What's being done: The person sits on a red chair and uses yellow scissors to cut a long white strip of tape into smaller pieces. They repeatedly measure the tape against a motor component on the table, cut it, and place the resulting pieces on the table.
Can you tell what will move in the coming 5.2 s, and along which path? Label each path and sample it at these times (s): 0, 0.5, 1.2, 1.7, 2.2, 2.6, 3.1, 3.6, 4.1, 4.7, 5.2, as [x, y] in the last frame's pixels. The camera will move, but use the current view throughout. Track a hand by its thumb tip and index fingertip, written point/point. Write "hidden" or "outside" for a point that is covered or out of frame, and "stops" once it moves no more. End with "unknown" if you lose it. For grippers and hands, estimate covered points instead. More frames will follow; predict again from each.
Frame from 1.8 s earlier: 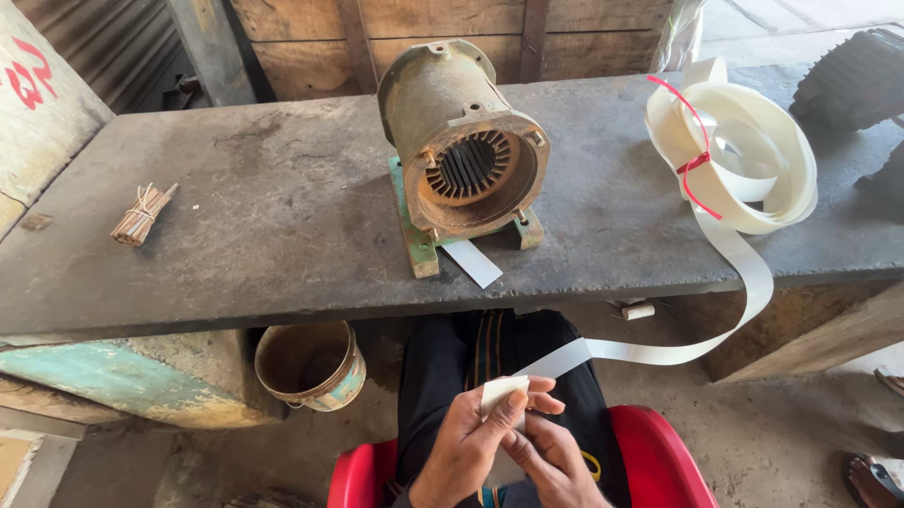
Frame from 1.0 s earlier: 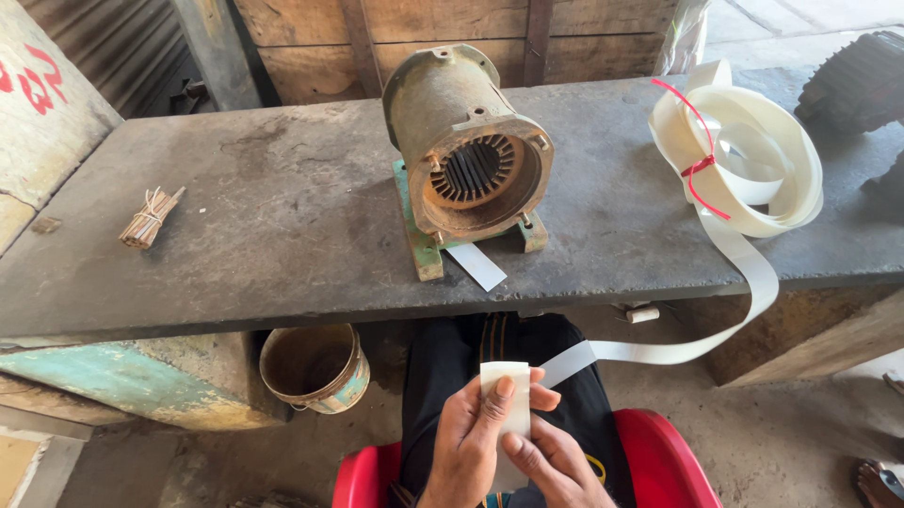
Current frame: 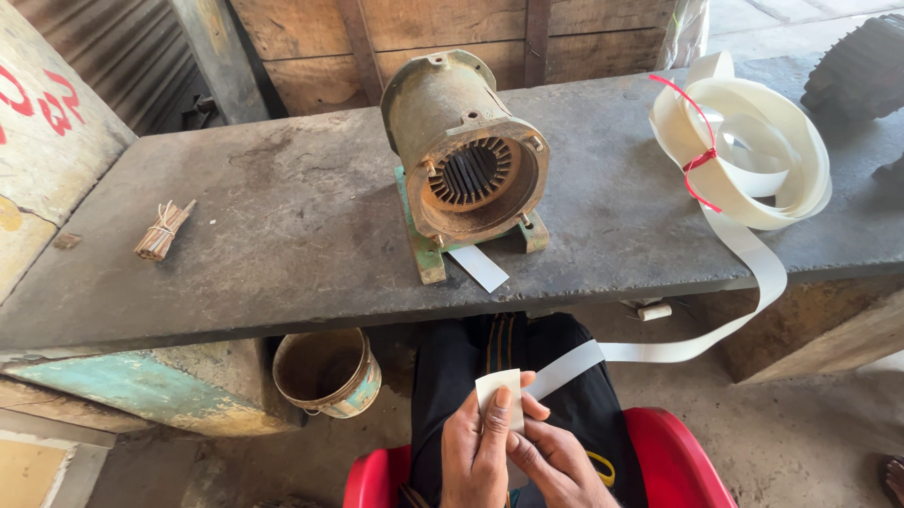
yellow-handled scissors: [600, 468] [600, 468] [600, 468] [600, 468] [600, 468] [600, 468] [600, 468] [600, 468] [600, 468] [600, 468] [555, 444]
long white tape strip: [670, 351] [670, 358] [672, 353] [672, 354] [662, 352] [668, 347] [660, 347] [662, 346] [662, 344] [665, 337] [659, 335]
short white tape piece: [503, 409] [502, 408] [501, 407] [498, 406] [454, 401] [490, 390] [491, 387] [489, 385] [493, 383] [468, 417] [424, 406]
left hand: [501, 392]/[529, 379] [498, 391]/[529, 381] [498, 391]/[528, 382] [491, 384]/[521, 377] [411, 368]/[438, 338] [438, 368]/[461, 342] [444, 371]/[474, 347] [439, 365]/[459, 331] [427, 354]/[447, 325] [529, 425]/[522, 415] [474, 377]/[470, 377]
right hand: [511, 439]/[487, 436] [510, 439]/[485, 433] [511, 436]/[486, 431] [501, 445]/[479, 423] [494, 433]/[487, 435] [536, 408]/[530, 416] [531, 403]/[525, 415] [536, 408]/[526, 411] [538, 404]/[525, 401] [526, 443]/[528, 420] [576, 460]/[572, 453]

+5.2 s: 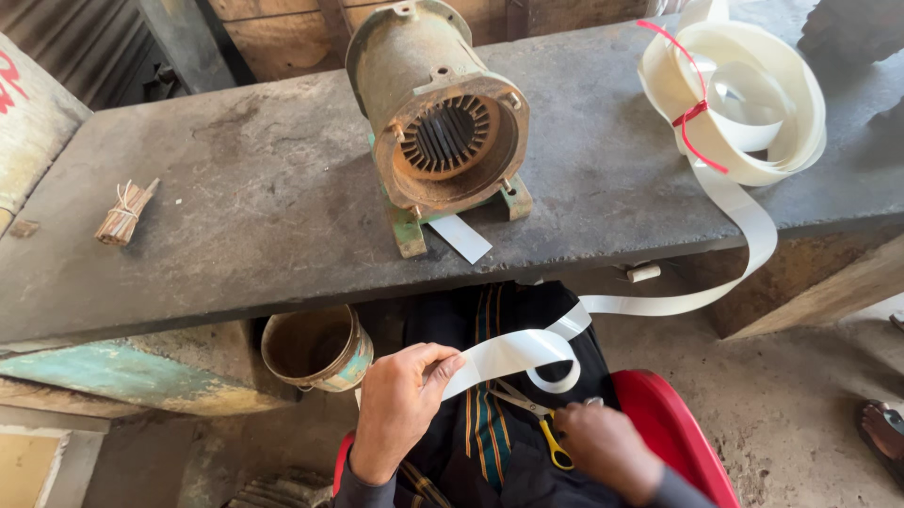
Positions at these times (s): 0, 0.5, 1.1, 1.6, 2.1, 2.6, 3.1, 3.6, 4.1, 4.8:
yellow-handled scissors: [545, 421] [551, 426] [510, 457] [491, 434] [496, 432] [499, 435] [507, 439] [509, 433] stops
long white tape strip: [650, 306] [638, 316] [639, 322] [633, 310] [631, 312] [632, 315] [634, 319] [630, 314] [630, 311] [664, 355]
short white tape piece: [410, 388] [433, 382] [437, 383] [462, 387] [465, 386] [464, 388] [465, 393] [461, 390] stops
right hand: [568, 432]/[565, 424] [577, 470]/[571, 421] [554, 477]/[514, 456] [532, 496]/[501, 422] [532, 494]/[503, 422] [533, 495]/[504, 421] [535, 487]/[507, 422] [530, 492]/[509, 422] [521, 494]/[510, 425] [519, 489]/[507, 426]

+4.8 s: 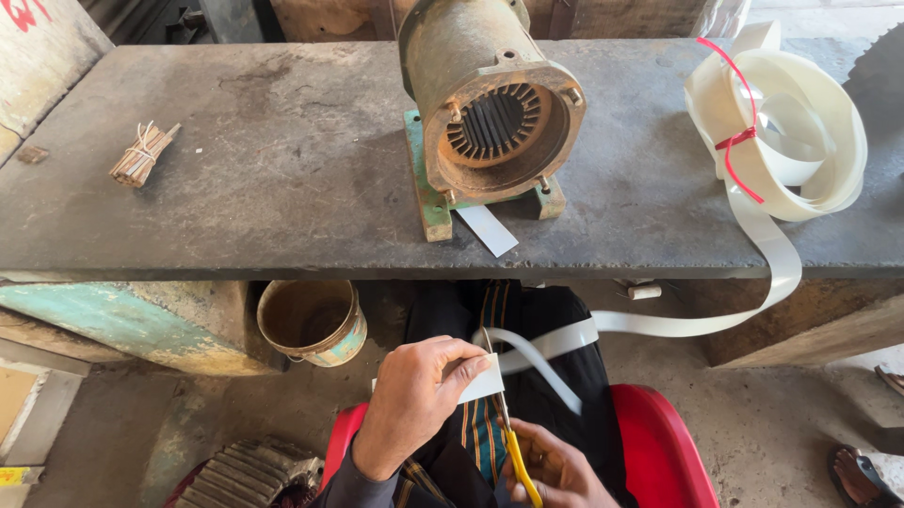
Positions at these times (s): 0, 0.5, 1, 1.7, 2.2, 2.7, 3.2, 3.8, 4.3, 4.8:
yellow-handled scissors: [507, 425] [544, 435] stops
long white tape strip: [664, 327] [664, 327] [664, 327] [664, 327] [664, 327] [664, 327] [664, 327] [664, 327] [664, 327] [667, 365]
short white tape piece: [473, 380] [463, 356] [489, 411] [433, 332] [435, 329] [477, 333] [458, 311] [538, 342] [566, 297] [542, 339]
short white tape piece: [483, 377] [468, 353] [498, 398] [519, 251] [488, 233] [479, 229] stops
left hand: [483, 360]/[483, 356] [473, 345]/[468, 334] [516, 369]/[511, 361] [430, 312]/[432, 316] [433, 310]/[435, 312] [471, 313]/[465, 309] [498, 313]/[497, 316] [539, 330]/[529, 332] [567, 460]/[563, 435] [418, 297]/[383, 282]
right hand: [514, 483]/[506, 419] [569, 464]/[554, 448] [539, 380]/[524, 363] [550, 274]/[546, 271] [524, 260]/[510, 252] [472, 370]/[453, 358] [459, 446]/[449, 418] [534, 347]/[530, 348] [579, 277]/[593, 275] [564, 329]/[566, 327]

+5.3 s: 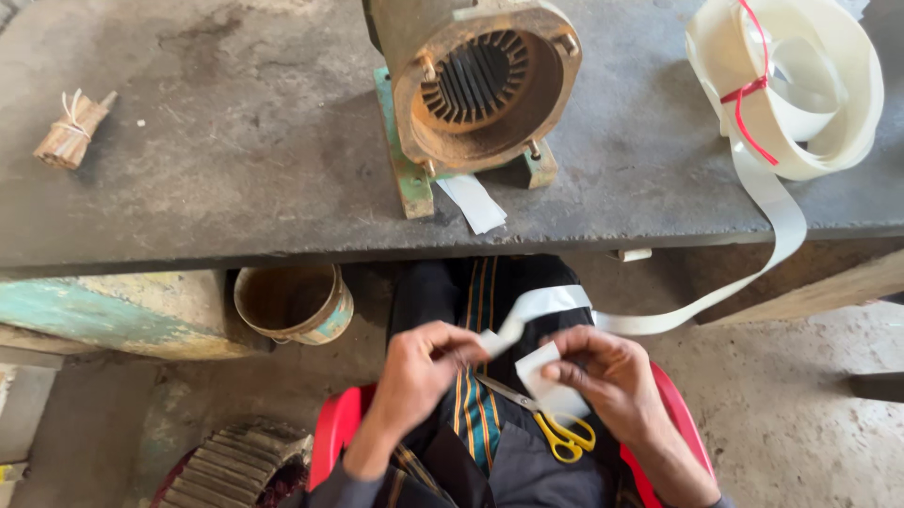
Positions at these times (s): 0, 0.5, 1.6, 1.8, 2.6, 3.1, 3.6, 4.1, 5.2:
long white tape strip: [661, 323] [682, 345] [679, 361] [679, 365] [674, 358] [661, 354] [655, 348] [654, 349] [680, 323]
short white tape piece: [551, 384] [498, 421] [485, 379] [484, 380] [485, 371] [480, 358] [462, 340] [457, 340] [466, 324]
left hand: [473, 353]/[475, 344] [497, 433]/[538, 385] [481, 342]/[516, 333] [482, 344]/[517, 332] [482, 337]/[520, 331] [479, 330]/[512, 324] [439, 290]/[476, 285] [430, 293]/[465, 289] [447, 280]/[475, 277]
right hand: [545, 369]/[544, 348] [515, 403]/[548, 382] [499, 407]/[482, 398] [499, 416]/[477, 399] [497, 415]/[479, 402] [492, 404]/[486, 408] [482, 419]/[472, 385] [496, 391]/[478, 398] [502, 368]/[488, 377]

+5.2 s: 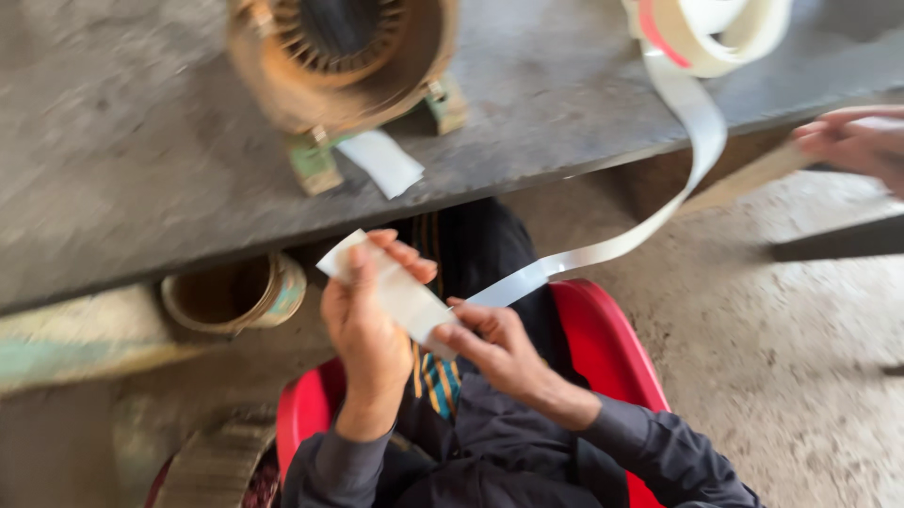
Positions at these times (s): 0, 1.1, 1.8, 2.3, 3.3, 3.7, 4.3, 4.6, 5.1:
yellow-handled scissors: [507, 379] [507, 379] [507, 379] [507, 379] [507, 379] [507, 379] [507, 379] [486, 356] [504, 349]
long white tape strip: [614, 247] [632, 205] [629, 211] [624, 204] [611, 216] [606, 236] [604, 238] [604, 240] [660, 192]
short white tape piece: [393, 292] [399, 267] [400, 260] [406, 258] [445, 179] [394, 188] [465, 340] [419, 336] [537, 212]
left hand: [355, 252]/[389, 241] [362, 224]/[392, 223] [367, 220]/[397, 221] [372, 217]/[398, 216] [411, 165]/[435, 154] [358, 224]/[381, 208] [460, 345]/[460, 343] [425, 324]/[421, 331] [541, 205]/[545, 213]
right hand: [442, 328]/[431, 339] [441, 302]/[437, 315] [446, 297]/[442, 308] [449, 292]/[442, 289] [483, 200]/[476, 207] [445, 208]/[444, 222] [484, 339]/[479, 322] [484, 396]/[482, 349] [527, 383]/[509, 345]

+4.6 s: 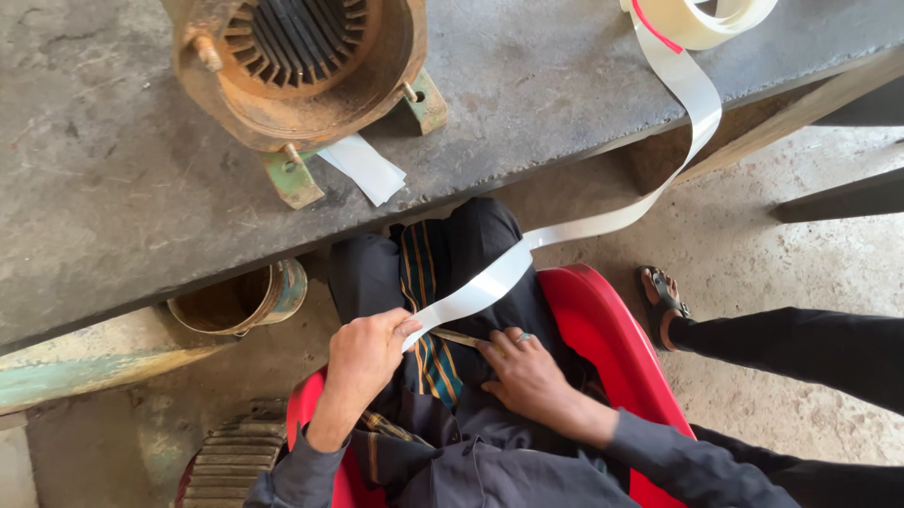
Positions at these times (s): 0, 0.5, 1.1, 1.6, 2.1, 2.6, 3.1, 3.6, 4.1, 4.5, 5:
yellow-handled scissors: [483, 346] [501, 337] [599, 307] [546, 258] [566, 62] [517, 42] stops
long white tape strip: [600, 223] [656, 178] [619, 166] [605, 203] [567, 164] [555, 161] [559, 172] [566, 196] [546, 171] [583, 156] [609, 168]
short white tape piece: [412, 332] [524, 205] [483, 147] [488, 147] [424, 248] [418, 301] [287, 201] [332, 64] [287, 69] [372, 189] [460, 255]
left hand: [418, 319]/[415, 326] [528, 198]/[533, 205] [499, 124]/[492, 135] [501, 132]/[490, 144] [429, 240]/[424, 244] [420, 301]/[419, 300] [375, 245]/[370, 238] outside outside [301, 261]/[312, 221] [440, 214]/[464, 204]
right hand: [483, 385]/[479, 338] [526, 367]/[507, 331] [635, 340]/[590, 302] [563, 323]/[537, 251] [575, 116]/[581, 75] [541, 80]/[533, 60] [384, 245]/[387, 240] [363, 102]/[350, 113] [301, 78]/[295, 92] [426, 223]/[411, 242] [485, 278]/[469, 287]

